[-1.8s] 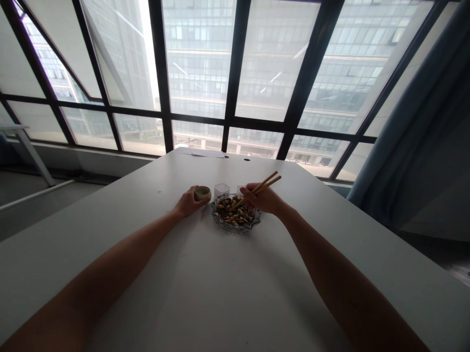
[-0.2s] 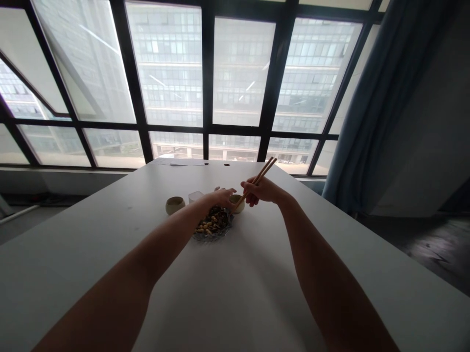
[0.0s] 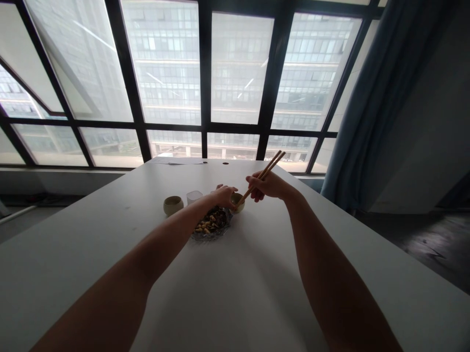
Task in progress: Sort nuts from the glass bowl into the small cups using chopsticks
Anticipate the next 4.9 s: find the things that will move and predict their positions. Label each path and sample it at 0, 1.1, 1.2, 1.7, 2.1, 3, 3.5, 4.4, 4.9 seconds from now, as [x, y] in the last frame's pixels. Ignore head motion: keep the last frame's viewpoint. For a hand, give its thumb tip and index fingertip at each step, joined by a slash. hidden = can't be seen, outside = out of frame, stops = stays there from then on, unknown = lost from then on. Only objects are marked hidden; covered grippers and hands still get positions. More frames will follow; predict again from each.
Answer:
pair of wooden chopsticks: [260, 179] [261, 180] [260, 181] [264, 174] [245, 183] [228, 191] [229, 192] [231, 191] [228, 193]
right hand: [242, 178]/[251, 189] [242, 185]/[254, 193] [242, 185]/[253, 193] [247, 169]/[252, 182] [225, 181]/[233, 193] [210, 194]/[220, 203] [209, 196]/[219, 205] [212, 194]/[221, 203] [208, 196]/[220, 205]

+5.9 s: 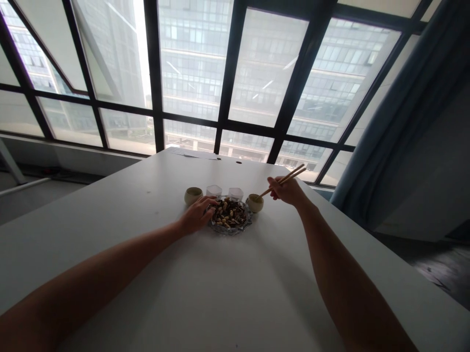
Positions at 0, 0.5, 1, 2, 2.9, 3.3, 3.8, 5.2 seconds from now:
pair of wooden chopsticks: [283, 181] [283, 178] [252, 194] [251, 192] [251, 192] [249, 192] [252, 190] [254, 191]
right hand: [266, 176]/[271, 188] [264, 175]/[269, 188] [232, 194]/[241, 204] [233, 192]/[240, 202] [234, 188]/[240, 201] stops

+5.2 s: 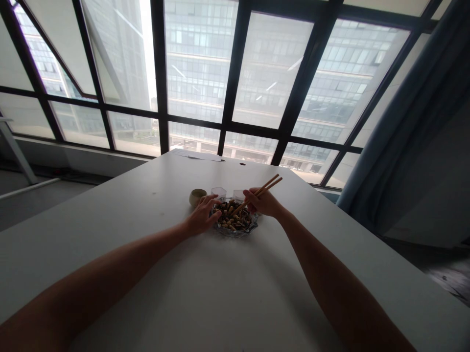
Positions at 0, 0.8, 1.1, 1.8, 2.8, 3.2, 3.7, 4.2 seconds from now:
pair of wooden chopsticks: [259, 194] [282, 186] [282, 186] [256, 193] [272, 184] [277, 182] [285, 179] [279, 181]
round green ceramic cup: [197, 198] [197, 198] [197, 198] [197, 198] [199, 198] [208, 199] stops
left hand: [219, 212]/[222, 205] [219, 212]/[221, 205] [219, 212]/[221, 205] [217, 206]/[220, 200] [204, 202]/[197, 188] [212, 193]/[204, 178] [222, 195]/[225, 178] [223, 195]/[224, 178]
right hand: [241, 190]/[247, 202] [269, 184]/[272, 195] [266, 184]/[272, 195] [242, 187]/[246, 199] [260, 174]/[258, 187] [267, 173]/[264, 186] [278, 166]/[272, 180] [272, 167]/[267, 180]

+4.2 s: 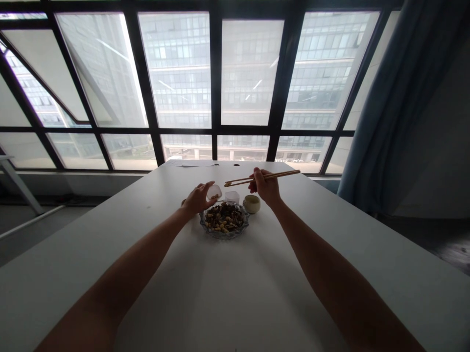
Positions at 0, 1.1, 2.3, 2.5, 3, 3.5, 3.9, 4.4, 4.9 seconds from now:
pair of wooden chopsticks: [262, 178] [266, 182] [260, 181] [268, 177] [223, 186] [250, 182] [249, 186] [231, 185] [235, 188]
left hand: [215, 199]/[214, 182] [237, 197]/[239, 180] [198, 210]/[190, 195] [197, 214]/[189, 195] [200, 216]/[196, 197] stops
right hand: [253, 165]/[251, 179] [251, 176]/[255, 186] [246, 176]/[251, 188] [261, 167]/[258, 177] [208, 182]/[212, 194] [233, 179]/[243, 192] [231, 188]/[241, 197] [215, 179]/[220, 191] [218, 184]/[226, 197]

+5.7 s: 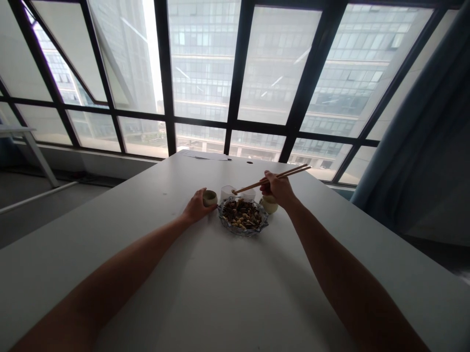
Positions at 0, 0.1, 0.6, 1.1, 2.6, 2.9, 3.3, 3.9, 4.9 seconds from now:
pair of wooden chopsticks: [271, 180] [275, 178] [283, 176] [291, 175] [297, 175] [290, 178] [284, 183] [281, 185] [282, 187]
small clear plastic cup: [228, 193] [228, 193] [230, 192] [236, 186] hidden hidden hidden [230, 193] [230, 193]
small clear plastic cup: [248, 195] [248, 195] [248, 195] [248, 195] [254, 186] [253, 189] [251, 194] stops
left hand: [216, 204]/[208, 188] [216, 204]/[207, 189] [232, 194]/[227, 180] [234, 193]/[241, 178] [251, 193]/[258, 177] [254, 196]/[255, 177] [249, 196]/[249, 186] [212, 196]/[205, 185] [215, 208]/[209, 190]
right hand: [263, 167]/[262, 181] [263, 167]/[263, 182] [270, 168]/[269, 183] [279, 165]/[276, 180] [285, 166]/[280, 179] [280, 170]/[277, 183] [269, 176]/[273, 191] stops

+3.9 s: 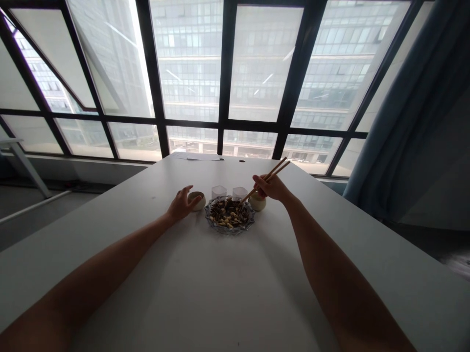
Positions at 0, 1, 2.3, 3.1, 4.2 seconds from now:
pair of wooden chopsticks: [264, 182] [265, 183] [256, 189] [254, 212] [265, 200]
round green ceramic cup: [196, 201] [195, 199] [197, 200] [198, 199] [191, 194]
left hand: [200, 197]/[193, 186] [203, 209]/[197, 191] [204, 210]/[201, 191] [204, 206]/[198, 190] [223, 195]/[219, 183]
right hand: [250, 177]/[255, 189] [252, 178]/[256, 189] [240, 184]/[243, 196] [239, 207]/[242, 217] [260, 190]/[256, 199]

